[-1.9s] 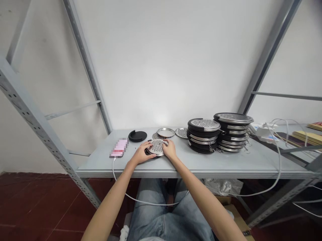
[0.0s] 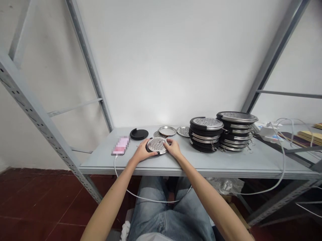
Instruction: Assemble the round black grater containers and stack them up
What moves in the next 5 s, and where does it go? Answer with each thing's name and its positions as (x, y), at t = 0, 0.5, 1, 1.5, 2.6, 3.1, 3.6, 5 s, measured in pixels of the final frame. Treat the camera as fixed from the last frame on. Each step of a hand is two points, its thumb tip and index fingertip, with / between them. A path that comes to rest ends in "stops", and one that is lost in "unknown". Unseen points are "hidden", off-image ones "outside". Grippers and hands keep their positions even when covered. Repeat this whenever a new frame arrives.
left hand: (157, 153)/(151, 138) (157, 155)/(150, 137) (157, 154)/(151, 138) (157, 158)/(153, 141) (140, 138)/(146, 141) (154, 148)/(148, 137) stops
right hand: (164, 143)/(165, 139) (164, 144)/(163, 141) (165, 145)/(162, 140) (166, 142)/(164, 140) (160, 144)/(161, 139) (161, 142)/(163, 147) (170, 140)/(170, 140) (174, 140)/(174, 138)

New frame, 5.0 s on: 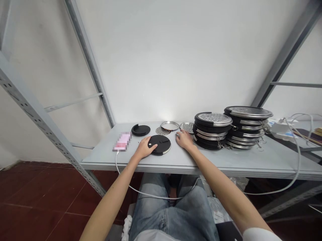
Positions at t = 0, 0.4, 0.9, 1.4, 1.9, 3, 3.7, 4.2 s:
shallow round steel tray: (170, 126) (170, 126) (171, 124) (171, 122) (174, 120) (156, 128) stops
right hand: (177, 137)/(177, 134) (171, 136)/(170, 132) (171, 133)/(174, 127) (173, 131)/(175, 125) (179, 126)/(174, 123) (173, 131)/(173, 129) (175, 130)/(173, 126) (174, 130)/(171, 128)

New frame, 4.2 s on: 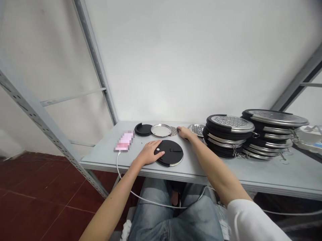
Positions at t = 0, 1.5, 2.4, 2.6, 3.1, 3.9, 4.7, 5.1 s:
round black grater container with perforated steel insert: (169, 153) (176, 150) (176, 145) (176, 145) (172, 145) stops
small metal hanging clip: hidden (184, 139) (189, 136) (179, 135) (171, 139) (168, 136) stops
left hand: (163, 152)/(163, 140) (173, 152)/(170, 142) (172, 143)/(171, 138) (170, 140)/(170, 136) (169, 139)/(170, 139) (166, 137)/(167, 137) (164, 136)/(166, 139) (163, 136)/(165, 138)
right hand: (180, 132)/(176, 129) (187, 139)/(186, 139) (189, 136)/(187, 135) (182, 136)/(179, 135) (175, 138)/(173, 137) (186, 140)/(184, 140) (185, 138)/(185, 138) (182, 134)/(181, 134)

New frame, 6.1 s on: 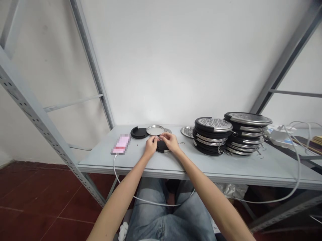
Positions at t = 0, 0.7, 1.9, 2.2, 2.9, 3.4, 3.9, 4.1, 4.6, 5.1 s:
right hand: (160, 137)/(160, 137) (162, 136)/(162, 135) (164, 137)/(162, 136) (167, 137)/(165, 138) (168, 138)/(167, 140) (169, 136)/(167, 137) (168, 136)/(167, 136) (169, 135)/(167, 135) (165, 139)/(163, 140) (166, 137)/(164, 137)

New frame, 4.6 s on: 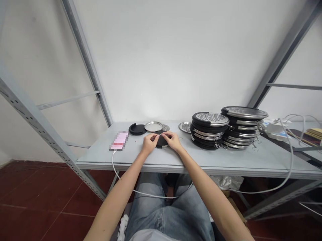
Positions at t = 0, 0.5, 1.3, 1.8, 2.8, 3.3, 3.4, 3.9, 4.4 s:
small metal hanging clip: (160, 135) (161, 132) (164, 133) (164, 134) (167, 132) (167, 132) (166, 132) (166, 133) (169, 131)
left hand: (159, 136)/(160, 137) (159, 131)/(162, 139) (164, 135)/(167, 138) (164, 135)/(166, 138) (168, 132)/(169, 132) (167, 135)/(167, 133) (167, 136)/(167, 133) (168, 136)/(167, 134) (170, 132)/(169, 130)
right hand: (162, 135)/(160, 136) (164, 133)/(161, 132) (165, 133)/(163, 133) (165, 133)/(163, 133) (168, 131)/(166, 131) (167, 132)/(165, 132) (167, 132)/(165, 133) (167, 133)/(165, 134) (168, 131)/(166, 132)

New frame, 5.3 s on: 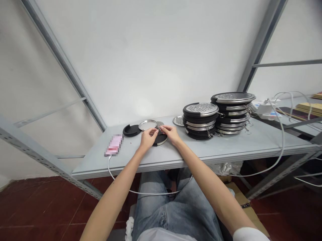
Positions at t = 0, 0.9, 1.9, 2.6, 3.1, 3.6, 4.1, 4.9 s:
right hand: (160, 127)/(159, 127) (160, 128)/(159, 129) (158, 129)/(157, 129) (159, 130)/(157, 130) (159, 129)/(160, 127) (162, 130)/(161, 131) (161, 131)/(161, 133) (160, 132)/(161, 134)

